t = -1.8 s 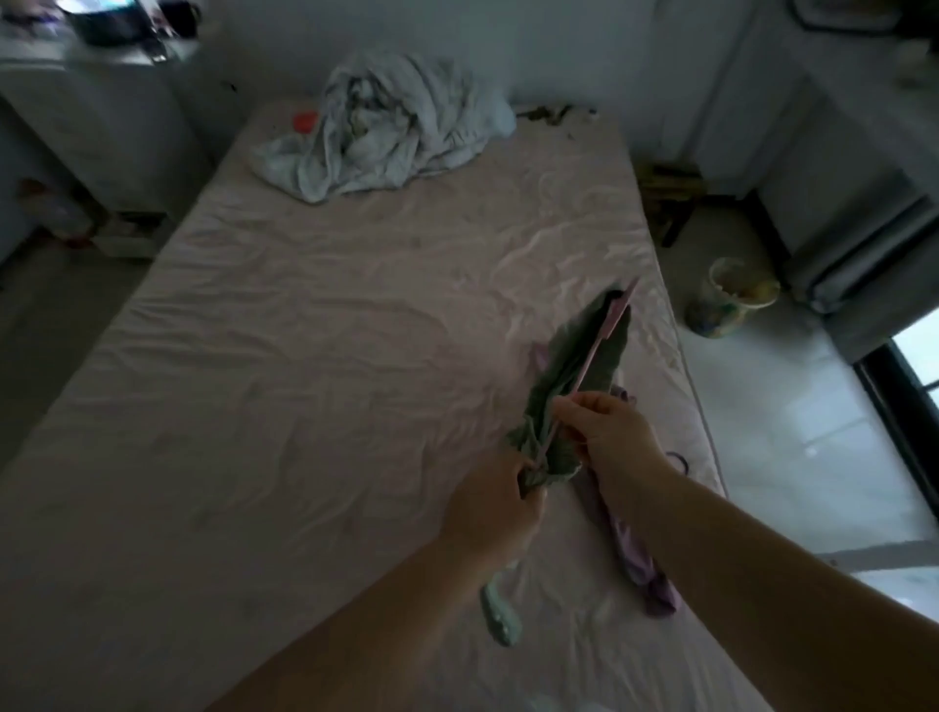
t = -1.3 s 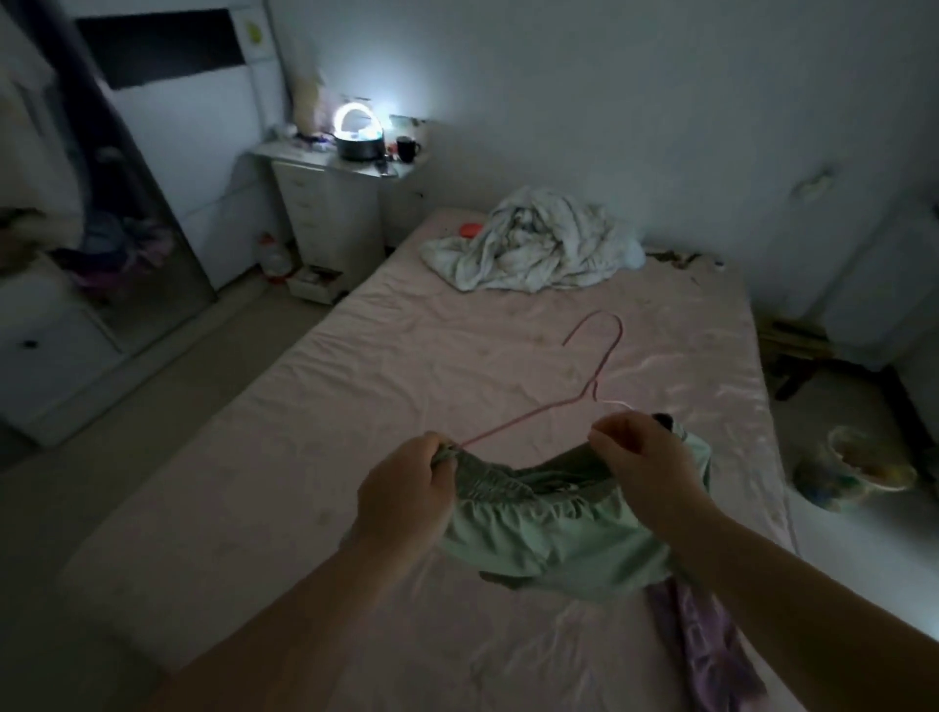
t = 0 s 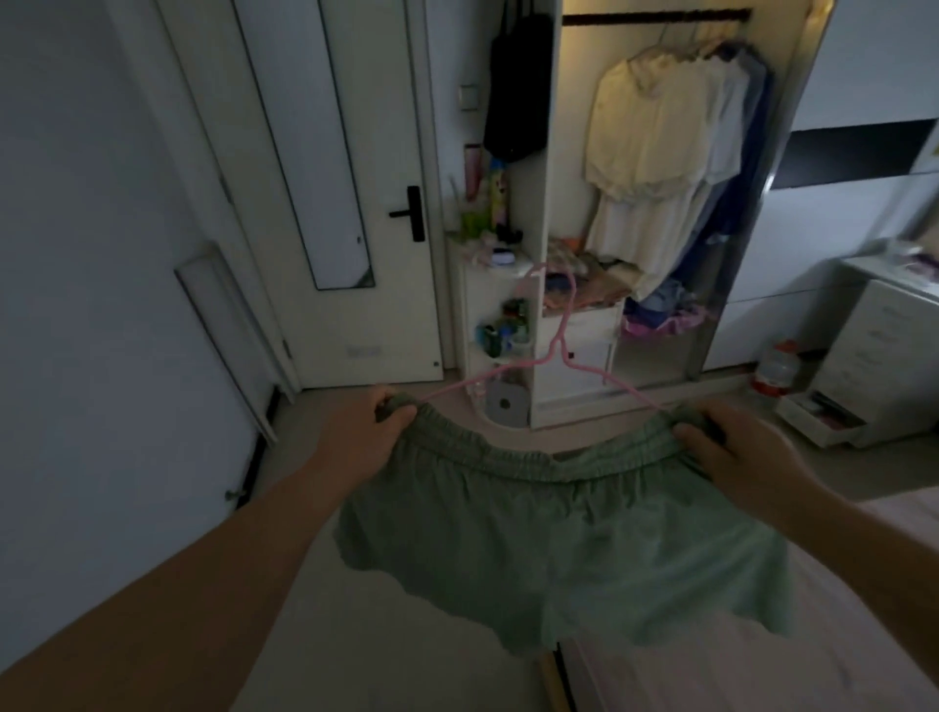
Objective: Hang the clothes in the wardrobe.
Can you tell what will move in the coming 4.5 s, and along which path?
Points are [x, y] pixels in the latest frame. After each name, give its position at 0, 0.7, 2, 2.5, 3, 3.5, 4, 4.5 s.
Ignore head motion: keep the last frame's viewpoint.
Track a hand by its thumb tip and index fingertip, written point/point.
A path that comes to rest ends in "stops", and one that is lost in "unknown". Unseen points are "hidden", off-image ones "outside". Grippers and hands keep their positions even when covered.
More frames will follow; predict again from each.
green shorts on a pink hanger: [558, 536] [474, 293] [648, 213] [688, 182] [700, 157] [661, 137] [643, 105] [645, 104]
left hand: [413, 398]/[405, 399] [402, 245]/[395, 246] [612, 172]/[607, 175] [654, 146]/[652, 148] [652, 127]/[647, 130] [610, 106]/[610, 108] [600, 58]/[595, 57] [606, 67]/[602, 66]
right hand: [673, 427]/[688, 438] [544, 251]/[552, 248] [704, 185]/[709, 187] [739, 148]/[742, 149] [738, 129]/[740, 130] [698, 103]/[700, 103] [682, 55]/[684, 54] [681, 63]/[680, 66]

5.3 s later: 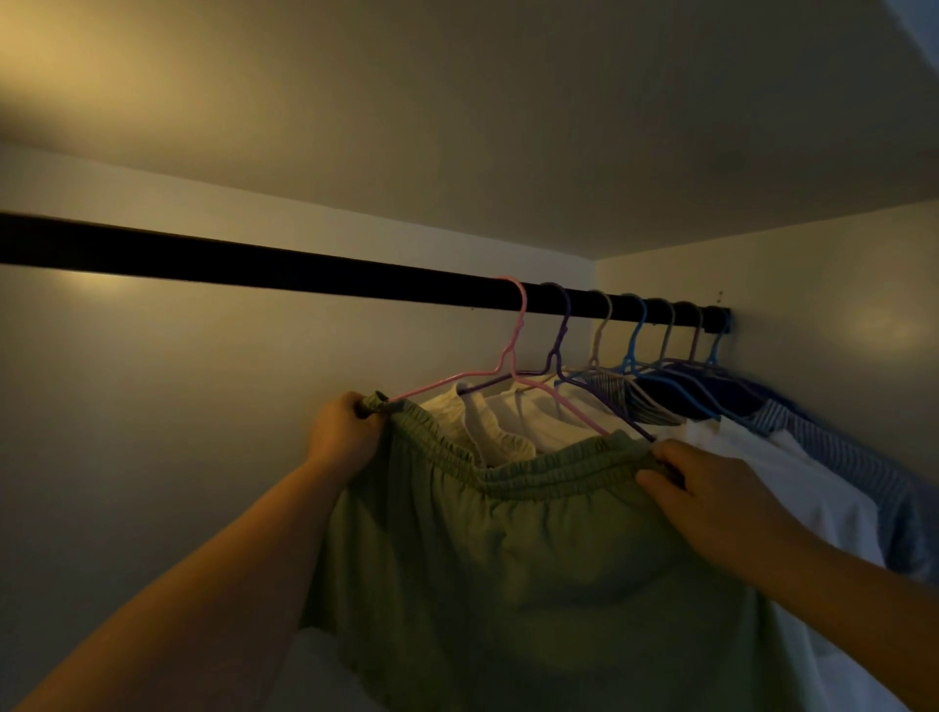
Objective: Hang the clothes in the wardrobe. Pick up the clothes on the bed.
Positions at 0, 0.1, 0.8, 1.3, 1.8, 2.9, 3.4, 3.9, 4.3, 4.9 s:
green shorts on a pink hanger: [528, 580] [527, 580] [544, 642] outside hidden hidden hidden hidden hidden hidden
left hand: [379, 409]/[371, 408] [375, 407]/[367, 405] [380, 429]/[368, 411] [376, 709]/[367, 693] unknown
right hand: [631, 459]/[629, 464] [626, 461]/[625, 466] [647, 511]/[654, 457] outside/[707, 711] outside unknown

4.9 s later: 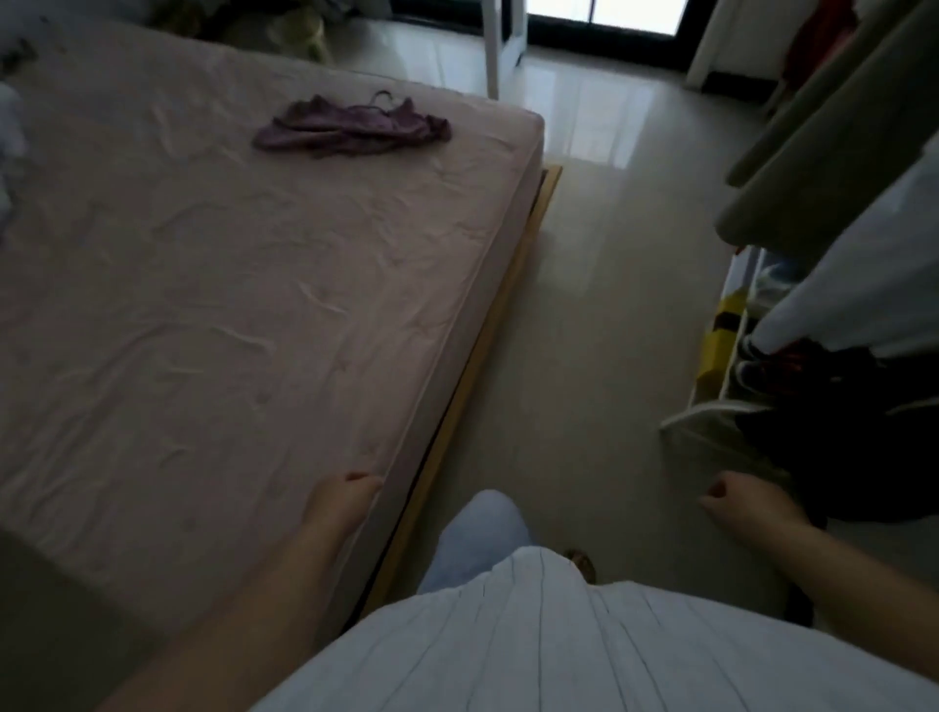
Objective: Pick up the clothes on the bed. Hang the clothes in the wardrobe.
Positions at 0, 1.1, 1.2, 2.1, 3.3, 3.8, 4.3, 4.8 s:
purple shorts on a hanger: [352, 128] [352, 128] [352, 128] [357, 110] outside [297, 42] [259, 276] outside
left hand: [379, 480]/[381, 483] [440, 172]/[444, 183] [434, 161]/[436, 176] [411, 164]/[412, 156] outside outside/[251, 23] [67, 254]/[93, 308] outside
right hand: [696, 494]/[705, 505] [587, 83]/[593, 90] [566, 70]/[572, 77] [391, 98]/[397, 102] outside outside [23, 91]/[21, 75] outside

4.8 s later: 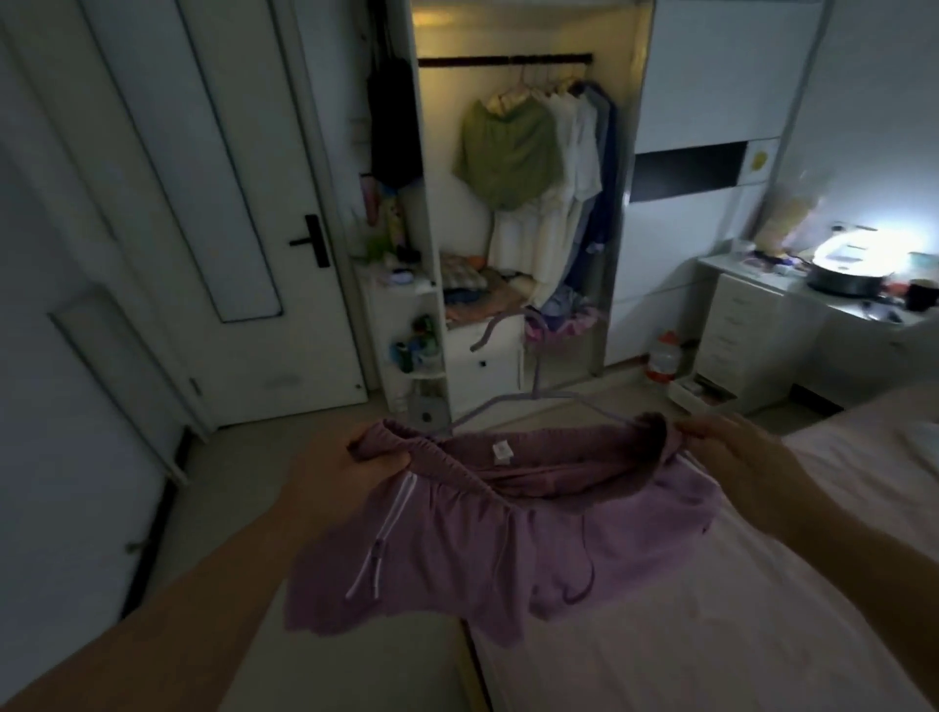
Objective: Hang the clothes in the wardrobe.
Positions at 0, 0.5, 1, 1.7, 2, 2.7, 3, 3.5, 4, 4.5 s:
purple shorts on a hanger: [506, 536] [376, 417] [364, 330] [414, 257] [436, 241] [516, 224] [524, 206] [520, 173] [517, 145] [515, 134]
left hand: [415, 448]/[406, 449] [282, 341]/[272, 343] [291, 269]/[289, 266] [378, 224]/[374, 218] [413, 205]/[407, 201] [483, 184]/[480, 185] [478, 167]/[476, 171] [474, 130]/[471, 132] [468, 101]/[465, 103] [466, 93]/[464, 95]
right hand: [681, 434]/[666, 429] [455, 326]/[452, 323] [422, 268]/[416, 266] [455, 222]/[443, 215] [466, 192]/[478, 205] [552, 175]/[554, 179] [555, 158]/[552, 163] [546, 124]/[546, 130] [539, 94]/[539, 99] [532, 87]/[533, 92]

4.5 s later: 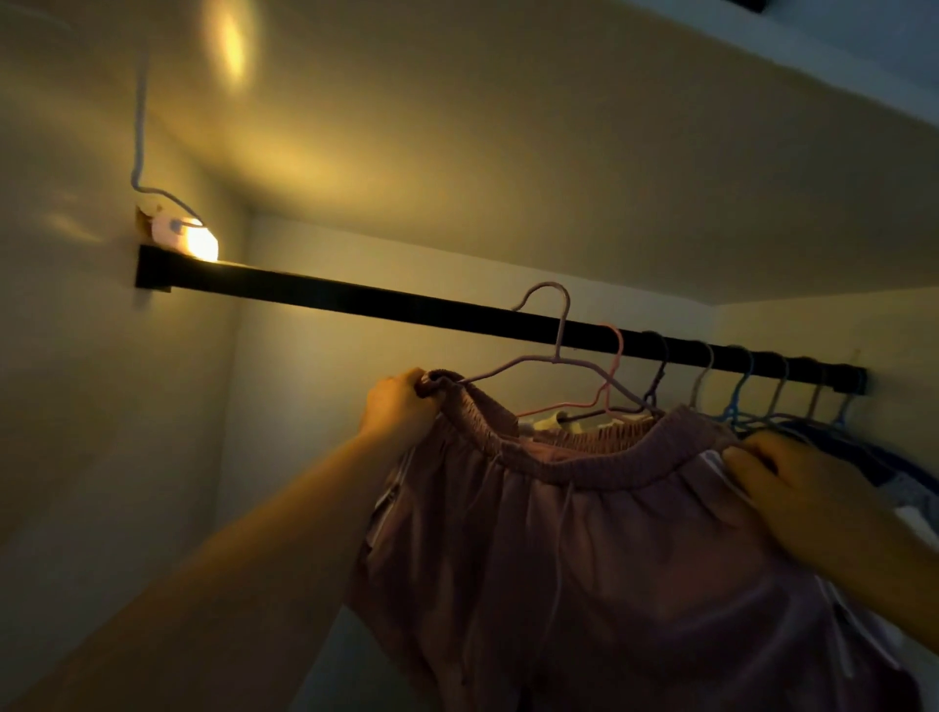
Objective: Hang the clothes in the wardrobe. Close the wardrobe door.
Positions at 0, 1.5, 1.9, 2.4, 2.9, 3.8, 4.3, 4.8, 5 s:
purple shorts on a hanger: [602, 565] [583, 606] [579, 620] [575, 602] [488, 559] stops
left hand: [439, 389]/[434, 391] [465, 416]/[455, 419] [469, 460]/[464, 458] [536, 653]/[522, 633] outside outside outside outside outside
right hand: [718, 443]/[725, 467] [703, 505]/[711, 533] [704, 571]/[718, 585] outside outside outside outside outside outside

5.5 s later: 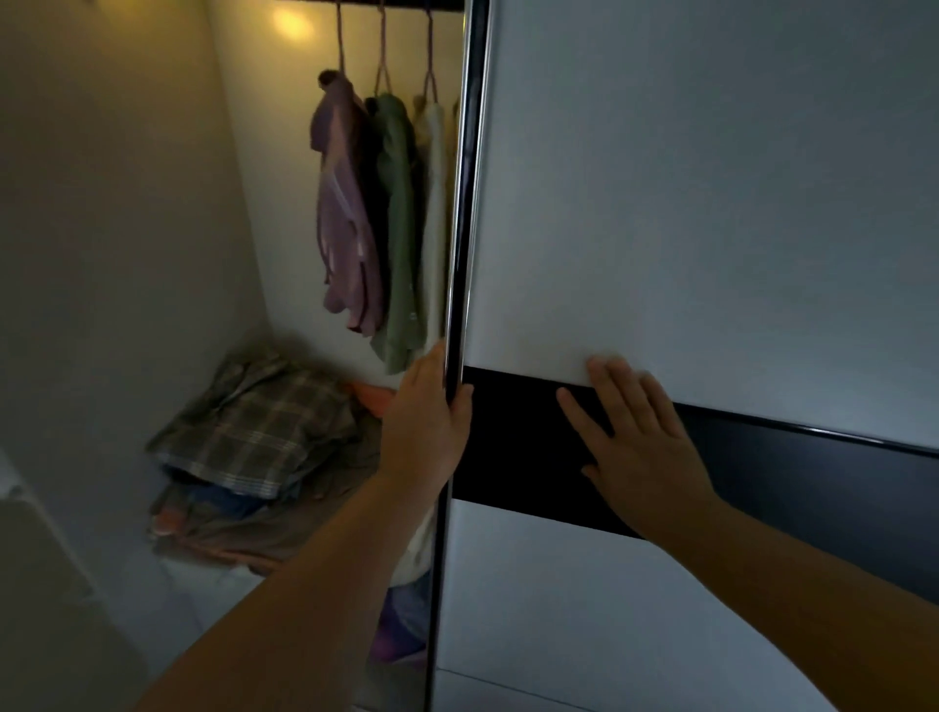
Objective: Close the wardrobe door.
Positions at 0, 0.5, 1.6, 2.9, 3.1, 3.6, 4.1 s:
white sliding wardrobe door with a black stripe: [704, 455] [527, 423] [293, 344] [174, 323] [160, 317] stops
left hand: [465, 381]/[446, 335] [319, 388]/[277, 311] [133, 327]/[42, 266] [36, 306]/outside [20, 304]/outside [14, 303]/outside outside
right hand: [587, 462]/[570, 378] [430, 412]/[389, 347] [183, 359]/[170, 312] [51, 329]/[40, 284] [40, 325]/[27, 281] [34, 325]/[21, 281] [37, 357]/[44, 318]

